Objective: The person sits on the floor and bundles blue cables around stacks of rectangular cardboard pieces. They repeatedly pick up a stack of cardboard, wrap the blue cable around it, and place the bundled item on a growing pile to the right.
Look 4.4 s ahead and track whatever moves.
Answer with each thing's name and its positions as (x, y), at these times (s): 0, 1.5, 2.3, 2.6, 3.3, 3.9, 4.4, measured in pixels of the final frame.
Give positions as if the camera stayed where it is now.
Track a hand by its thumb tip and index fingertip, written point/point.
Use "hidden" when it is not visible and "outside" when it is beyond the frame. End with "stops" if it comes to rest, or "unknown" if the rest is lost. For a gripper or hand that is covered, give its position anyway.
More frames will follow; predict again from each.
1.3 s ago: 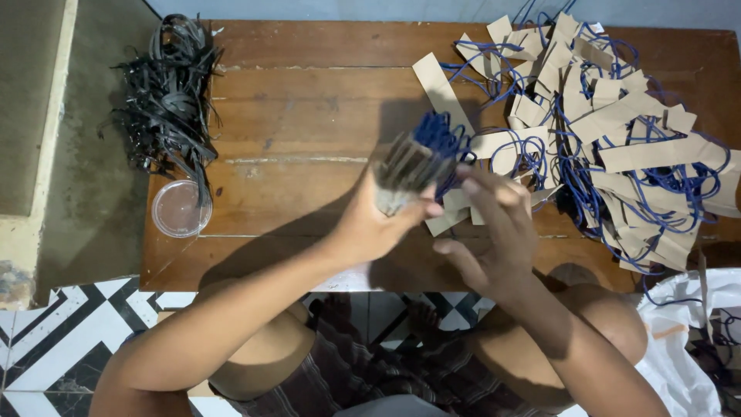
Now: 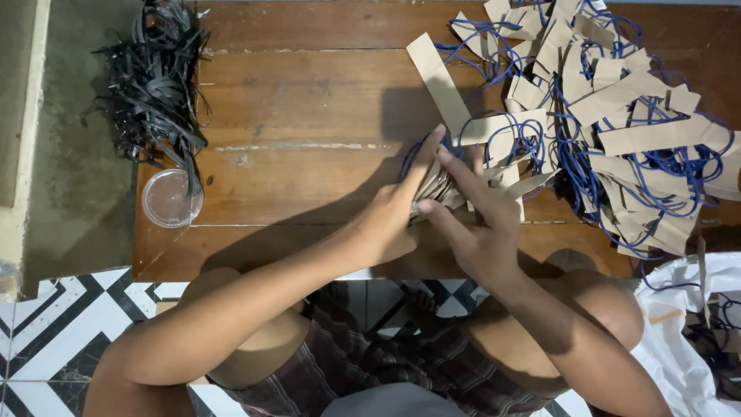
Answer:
stack of cardboard strips with blue cord loops: (431, 183) (337, 137) (378, 161) (386, 172) (357, 153) (407, 193) (389, 184)
cardboard strip with blue cord: hidden (466, 184) (442, 200) (438, 208) (449, 149) (423, 217) hidden
left hand: (431, 223)/(444, 133) (348, 105)/(348, 116) (421, 184)/(393, 114) (420, 205)/(404, 126) (405, 165)/(372, 112) (447, 238)/(439, 165) (419, 212)/(423, 168)
right hand: (420, 205)/(453, 141) (471, 190)/(470, 171) (420, 237)/(424, 218) (428, 245)/(422, 219) (469, 167)/(501, 135) (431, 180)/(457, 141) (457, 168)/(465, 166)

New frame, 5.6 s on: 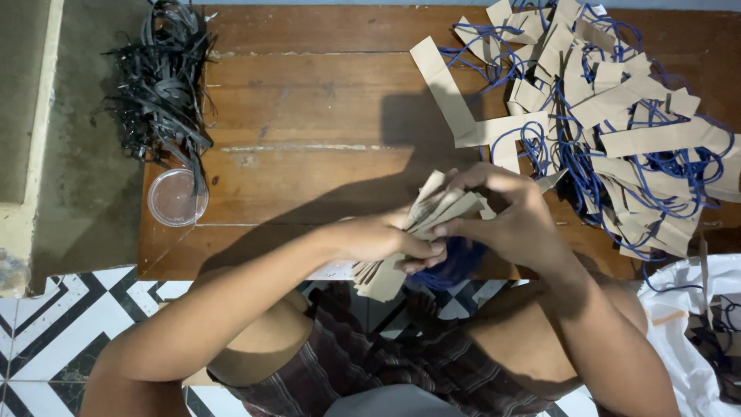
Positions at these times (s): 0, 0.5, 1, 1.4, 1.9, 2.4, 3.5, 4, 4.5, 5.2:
stack of cardboard strips with blue cord loops: (411, 232) (412, 201) (385, 226) (361, 265) (327, 262) (309, 278) (365, 281) (355, 278) (354, 270) (359, 237)
left hand: (445, 254)/(442, 243) (440, 180)/(437, 197) (428, 225)/(422, 190) (386, 276)/(377, 163) (323, 297)/(333, 222) (300, 304)/(307, 260) (329, 282)/(333, 283) (317, 302)/(324, 303) (316, 305)/(324, 295) (325, 309)/(324, 305)
right hand: (440, 232)/(450, 193) (431, 186)/(457, 132) (407, 217)/(412, 147) (385, 249)/(395, 227) (335, 272)/(338, 226) (321, 284)/(325, 260) (389, 284)/(395, 246) (382, 276)/(389, 233) (381, 266)/(387, 224) (381, 227)/(397, 178)

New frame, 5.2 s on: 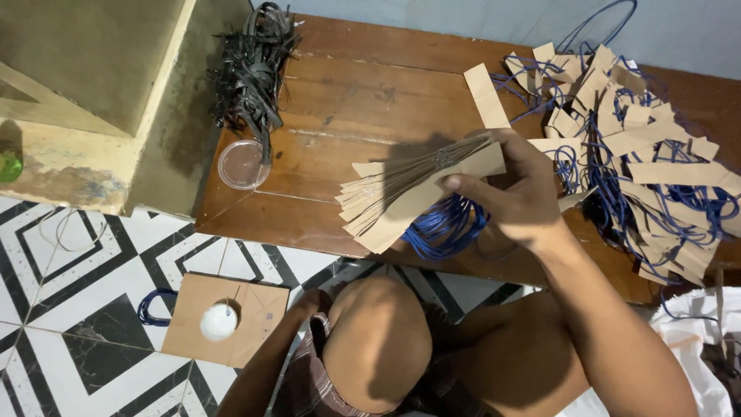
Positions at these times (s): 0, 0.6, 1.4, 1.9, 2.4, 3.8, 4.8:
stack of cardboard strips with blue cord loops: (419, 190) (422, 185) (449, 191) (447, 161) (455, 162) (503, 153) (436, 128)
left hand: (336, 304)/(335, 300) (336, 301)/(339, 289) (464, 187)/(481, 102) (475, 166)/(493, 162) (477, 169)/(502, 131) (499, 184)/(507, 125) (470, 131)/(457, 114)
right hand: (440, 183)/(459, 144) (449, 180)/(467, 143) (474, 196)/(499, 143) (484, 178)/(510, 110) (504, 158)/(514, 122) (503, 189)/(517, 123) (494, 194)/(494, 187)

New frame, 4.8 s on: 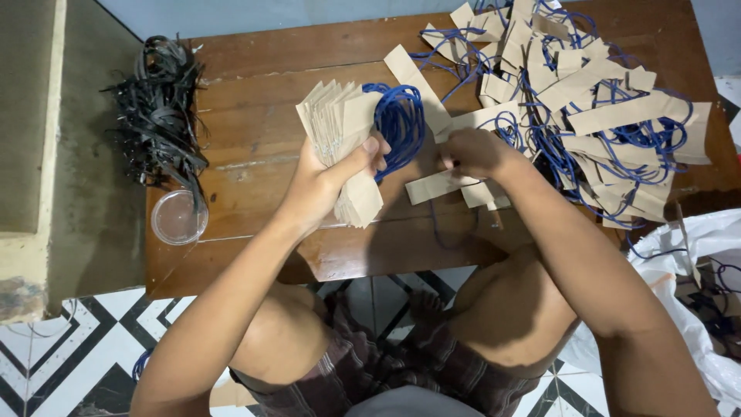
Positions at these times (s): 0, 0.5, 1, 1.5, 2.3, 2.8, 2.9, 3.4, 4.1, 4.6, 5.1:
stack of cardboard strips with blue cord loops: (347, 148) (314, 134) (321, 136) (340, 156) (385, 193) (388, 196) (391, 194) (395, 215) (392, 176) (392, 179) (390, 183)
cardboard strip with blue cord: (465, 174) (449, 113) (560, 27) (469, 165) (397, 192) hidden hidden hidden hidden hidden hidden
left hand: (382, 144)/(367, 126) (323, 104)/(327, 104) (343, 136)/(347, 134) (353, 132)/(367, 127) (436, 210)/(429, 177) (430, 207)/(423, 192) (429, 203)/(424, 193) (428, 203)/(424, 175) (432, 218)/(394, 107) (441, 223)/(417, 118) (422, 192)/(417, 123)
right hand: (450, 176)/(449, 169) (458, 115)/(456, 108) (558, 40)/(556, 46) (481, 143)/(480, 135) (417, 162)/(425, 153) (413, 158)/(420, 150) (414, 158)/(421, 150) (408, 176)/(415, 172) (390, 187)/(394, 126) (382, 195)/(372, 136) (409, 170)/(396, 107)

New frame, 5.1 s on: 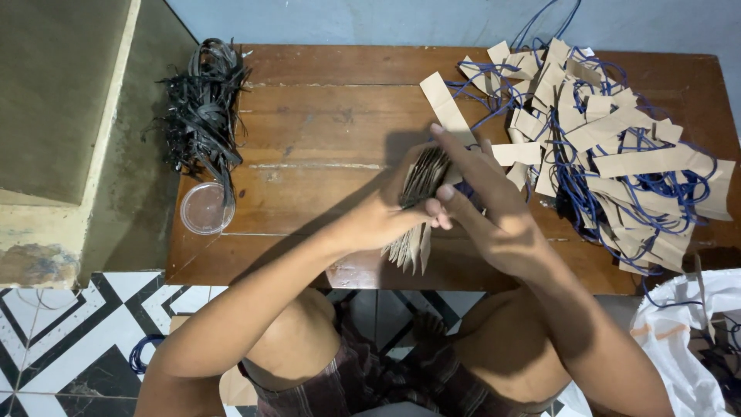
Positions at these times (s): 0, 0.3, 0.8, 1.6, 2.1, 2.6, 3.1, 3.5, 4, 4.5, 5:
stack of cardboard strips with blue cord loops: (421, 199) (420, 209) (329, 159) (325, 163) (320, 159) (336, 156) (335, 152) (340, 149) (413, 166) (437, 180) (390, 167)
left hand: (452, 210)/(452, 147) (460, 229)/(453, 158) (298, 110)/(334, 158) (305, 157)/(339, 117) (277, 117)/(302, 79) (317, 121)/(346, 134) (326, 129)/(347, 137) (357, 144)/(365, 157) (429, 176)/(405, 105) (436, 212)/(441, 138) (412, 157)/(405, 119)
right hand: (442, 189)/(437, 129) (437, 193)/(438, 132) (368, 231)/(357, 214) (376, 223)/(379, 212) (384, 234)/(370, 191) (390, 234)/(387, 200) (388, 231)/(387, 207) (403, 235)/(388, 205) (427, 212)/(471, 119) (405, 206)/(422, 158) (488, 144)/(487, 118)

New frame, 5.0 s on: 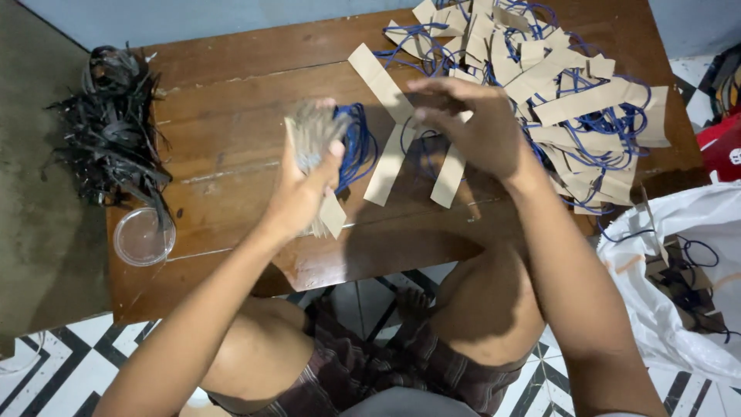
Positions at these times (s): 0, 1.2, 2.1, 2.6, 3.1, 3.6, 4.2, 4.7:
stack of cardboard strips with blue cord loops: (321, 160) (271, 151) (281, 151) (295, 150) (268, 173) (283, 175) (289, 171) (320, 154)
cardboard strip with blue cord: (389, 164) (407, 178) (408, 180) (350, 113) (304, 177) (302, 189) (312, 182) hidden
left hand: (339, 144)/(327, 104) (270, 109)/(293, 138) (302, 125)/(303, 137) (332, 122)/(331, 111) (290, 150)/(318, 145) (301, 165)/(322, 131) (305, 163)/(321, 157) (370, 176)/(346, 129)
right hand: (417, 116)/(412, 88) (411, 148)/(401, 139) (412, 150)/(408, 145) (386, 134)/(377, 154) (350, 153)/(366, 118) (413, 111)/(417, 99) (403, 100)/(409, 89) (347, 176)/(355, 119)

